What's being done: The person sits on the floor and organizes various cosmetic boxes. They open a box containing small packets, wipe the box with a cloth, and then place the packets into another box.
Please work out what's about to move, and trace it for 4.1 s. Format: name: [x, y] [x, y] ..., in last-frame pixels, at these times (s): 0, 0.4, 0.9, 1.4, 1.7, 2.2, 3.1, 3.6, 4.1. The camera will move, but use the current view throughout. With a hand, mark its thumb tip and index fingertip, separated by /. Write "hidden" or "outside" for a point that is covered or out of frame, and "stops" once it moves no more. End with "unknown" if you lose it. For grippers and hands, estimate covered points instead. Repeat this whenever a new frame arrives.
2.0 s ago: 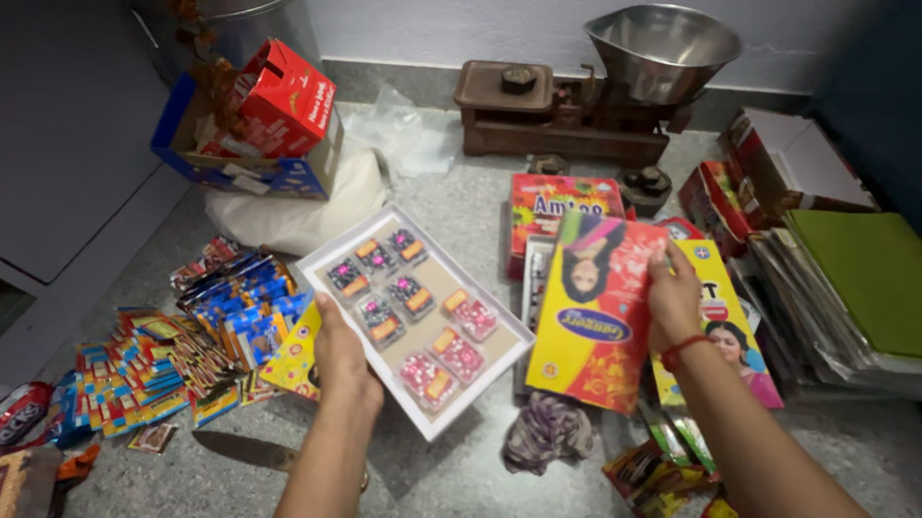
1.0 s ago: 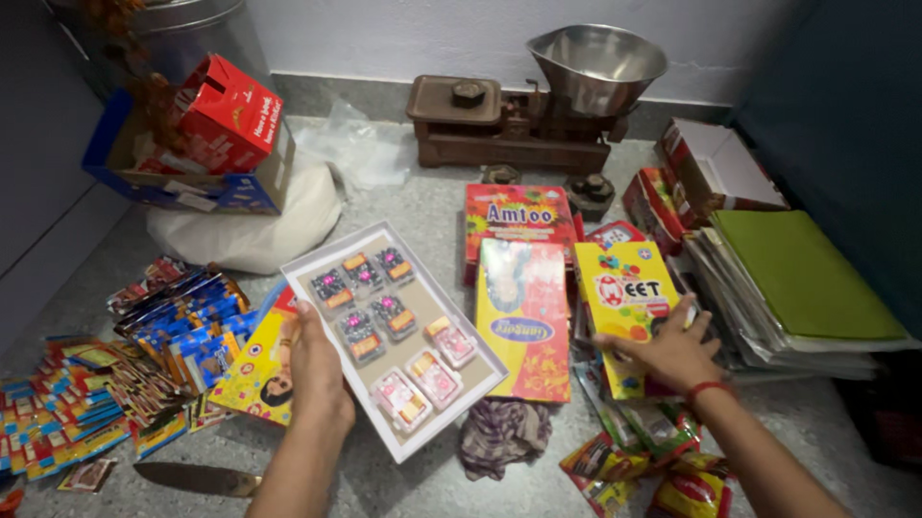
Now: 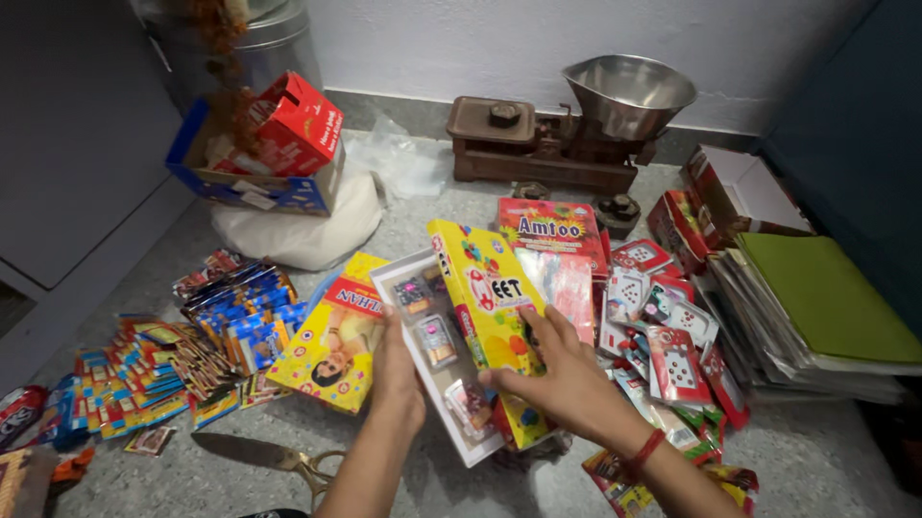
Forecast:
white box tray with small bindi packets: [441, 357] [446, 382] hidden hidden hidden hidden hidden hidden hidden
yellow Meet box lid: [497, 328] [468, 354] [461, 359] [488, 317] [501, 317] [439, 323] [430, 317] [475, 352] [496, 359]
purple and white checked cloth: [536, 453] [536, 453] [536, 453] [536, 453] [536, 453] [536, 453] [572, 355] [516, 324] [454, 331]
left hand: [386, 311]/[419, 304] [401, 316]/[437, 304] [425, 316]/[434, 310] [476, 345]/[466, 321] [500, 385]/[487, 347] [434, 327]/[431, 311] [429, 326]/[422, 306] [440, 327]/[462, 312] [409, 324]/[473, 312]
right hand: [488, 382]/[530, 310] [460, 414]/[505, 320] [468, 411]/[504, 315] [558, 354]/[544, 353] [563, 357]/[547, 351] [550, 366]/[544, 365] [594, 351]/[586, 333] [516, 328]/[529, 283] [450, 371]/[443, 312]

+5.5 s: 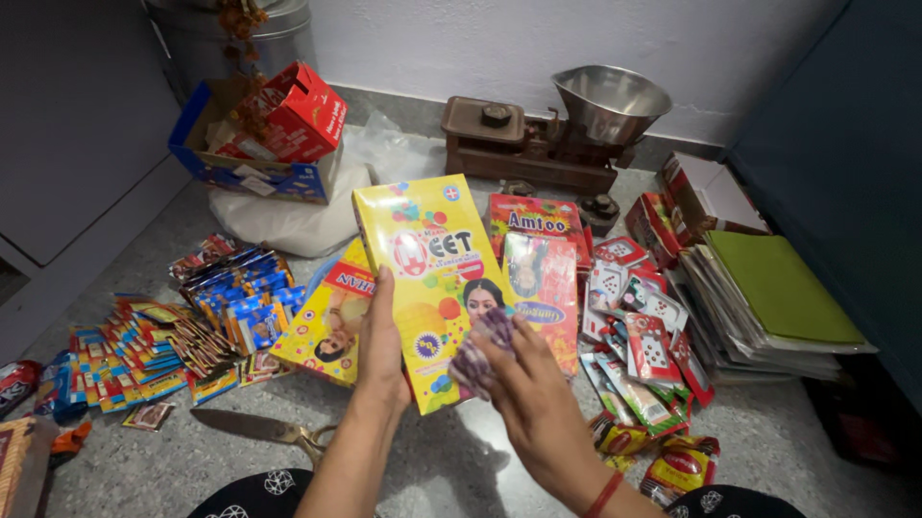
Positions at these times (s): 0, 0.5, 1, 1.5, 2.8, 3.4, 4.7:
yellow Meet box lid: [435, 288] [447, 288] [487, 316] [509, 334] [496, 324] [407, 304] [472, 303]
purple and white checked cloth: [484, 350] [423, 338] [431, 253] [477, 231] [557, 271] [514, 353] [600, 327]
left hand: [381, 270]/[423, 259] [371, 271]/[436, 265] [426, 279]/[462, 277] [465, 301]/[486, 306] [451, 297]/[476, 306] [367, 287]/[373, 279] [402, 276]/[406, 270]
right hand: [488, 382]/[479, 336] [426, 372]/[406, 325] [430, 280]/[427, 242] [473, 243]/[482, 217] [556, 231]/[540, 247] [490, 310]/[478, 306] [582, 271]/[568, 273]

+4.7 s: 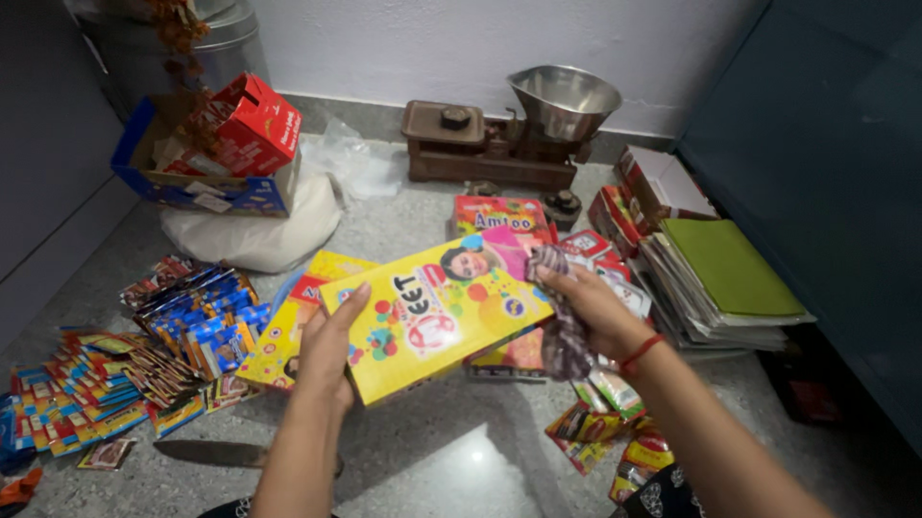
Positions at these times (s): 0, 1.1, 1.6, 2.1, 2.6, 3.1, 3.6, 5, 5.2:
white box tray with small bindi packets: hidden hidden hidden hidden [411, 385] [416, 356] [328, 319] hidden hidden
yellow Meet box lid: [438, 311] [402, 265] [422, 271] [348, 302] [375, 342] [384, 342] [282, 343] [440, 364] [448, 364]
purple and white checked cloth: [562, 324] [404, 375] [501, 346] [425, 368] [371, 254] [429, 298] [360, 393] [461, 233] [488, 233]
left hand: [365, 290]/[370, 283] [332, 287]/[336, 275] [340, 279]/[343, 280] [310, 301]/[351, 298] [392, 317]/[433, 303] [416, 336]/[446, 329] [357, 342]/[390, 338] [409, 308]/[443, 329] [410, 308]/[419, 322]
right hand: [542, 271]/[530, 273] [408, 329]/[407, 315] [481, 313]/[474, 302] [405, 384]/[402, 345] [374, 266]/[386, 225] [429, 305]/[431, 284] [336, 425]/[341, 352] [457, 230]/[439, 248] [458, 240]/[451, 256]

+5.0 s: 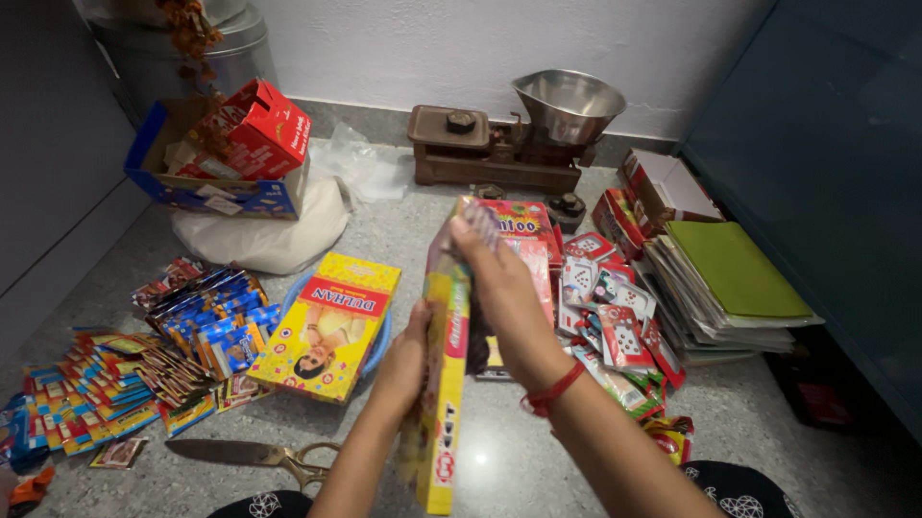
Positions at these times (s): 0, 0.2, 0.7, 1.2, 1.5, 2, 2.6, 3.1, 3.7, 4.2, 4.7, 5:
yellow Meet box lid: [447, 360] [454, 360] [413, 328] [418, 317] [429, 303] [342, 316] [339, 326] [387, 314] [333, 389] stops
purple and white checked cloth: [468, 230] [494, 230] [472, 406] [495, 428] [475, 421] [355, 422] [374, 442] [405, 434] [377, 448] [433, 423] [409, 423] [409, 424]
yellow Dulhan box: [327, 325] [327, 325] [327, 325] [327, 325] [327, 325] [287, 391] [283, 393] [264, 289] [331, 313] [337, 319] stops
left hand: [415, 305]/[448, 326] [416, 305]/[424, 319] [362, 296]/[364, 327] [357, 298]/[373, 307] [322, 294]/[339, 297] [278, 313]/[272, 331] [290, 359]/[287, 364] [226, 333]/[222, 336] [280, 345]/[283, 349] [299, 355]/[283, 369] [309, 364]/[297, 345] [310, 360]/[296, 343]
right hand: [464, 227]/[446, 245] [465, 237]/[458, 253] [438, 365]/[433, 368] [479, 379]/[472, 371] [477, 351]/[458, 350] [367, 356]/[353, 357] [368, 366]/[356, 377] [416, 357]/[395, 368] [371, 369]/[358, 390] [424, 374]/[422, 389] [383, 375]/[390, 388] [386, 377]/[395, 391]

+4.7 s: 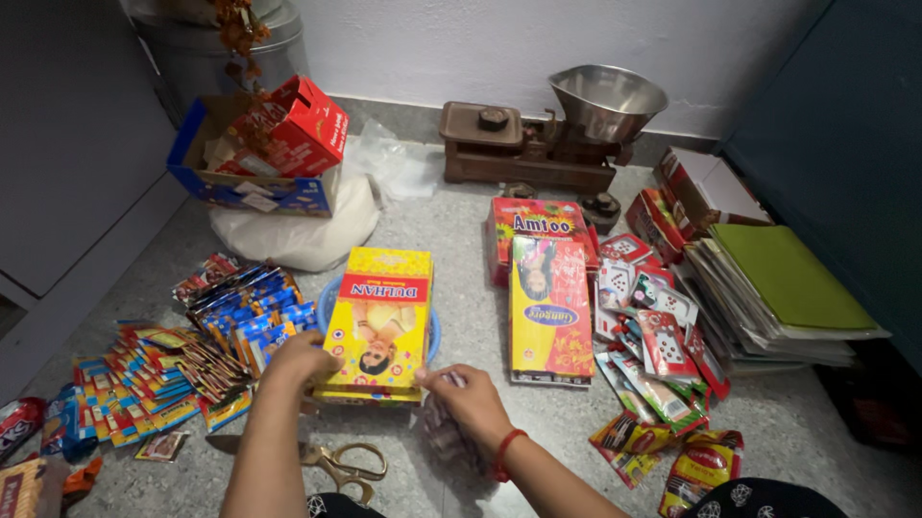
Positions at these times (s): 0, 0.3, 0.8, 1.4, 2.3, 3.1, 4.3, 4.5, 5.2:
red and yellow Gangore box lid: [550, 305] [550, 305] [550, 305] [548, 304] [542, 310] [491, 349] [453, 317] [458, 317] [504, 375]
purple and white checked cloth: [449, 427] [448, 428] [581, 411] [599, 435] [596, 434] [625, 441] [483, 361] [468, 364] [468, 273]
left hand: [345, 364]/[332, 344] [346, 360]/[332, 342] [437, 311]/[422, 281] [529, 372]/[505, 350] [523, 354]/[518, 335] [456, 287]/[465, 286] [364, 317]/[395, 296] [371, 315]/[408, 291] [423, 312]/[463, 287]
right hand: [423, 377]/[429, 391] [425, 380]/[433, 394] [579, 360]/[574, 361] [584, 370]/[587, 366] [588, 374]/[576, 361] [586, 383]/[565, 372] [478, 379]/[476, 325] [468, 384]/[467, 327] [469, 288]/[458, 251]

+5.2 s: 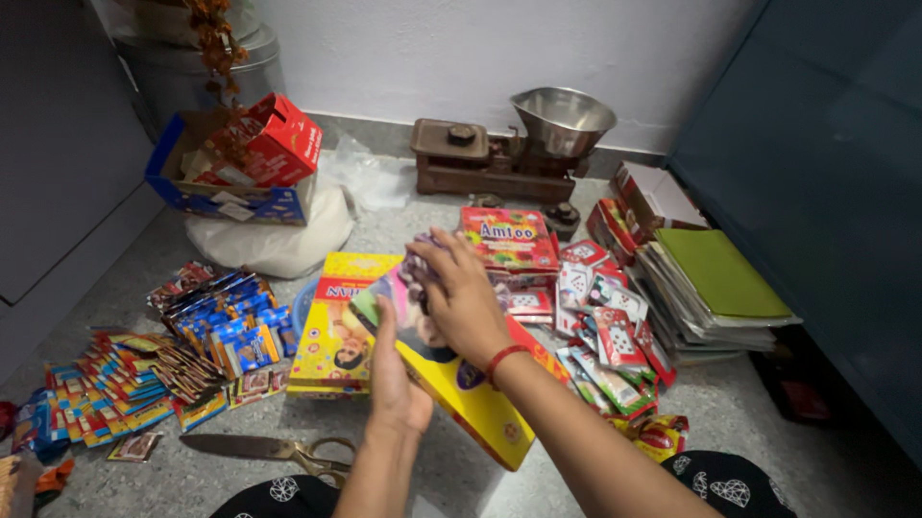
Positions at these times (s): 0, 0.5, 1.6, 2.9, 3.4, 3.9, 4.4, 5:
red and yellow Gangore box lid: [458, 360] [391, 316] [477, 364] [464, 350] [477, 372] [414, 340] [354, 323] [322, 317]
purple and white checked cloth: [424, 266] [442, 331] [439, 250] [399, 280] [469, 250] [474, 307] [482, 350] [437, 388]
left hand: [382, 302]/[421, 281] [308, 304]/[340, 280] [401, 301]/[439, 283] [356, 306]/[405, 281] [416, 303]/[436, 295] [330, 300]/[358, 288] [262, 319]/[291, 287] [239, 334]/[261, 294]
right hand: [425, 280]/[414, 247] [440, 337]/[439, 302] [426, 250]/[436, 224] [387, 320]/[385, 279] [453, 247]/[474, 233] [451, 303]/[457, 314] [467, 309]/[462, 313] [421, 346]/[417, 345]

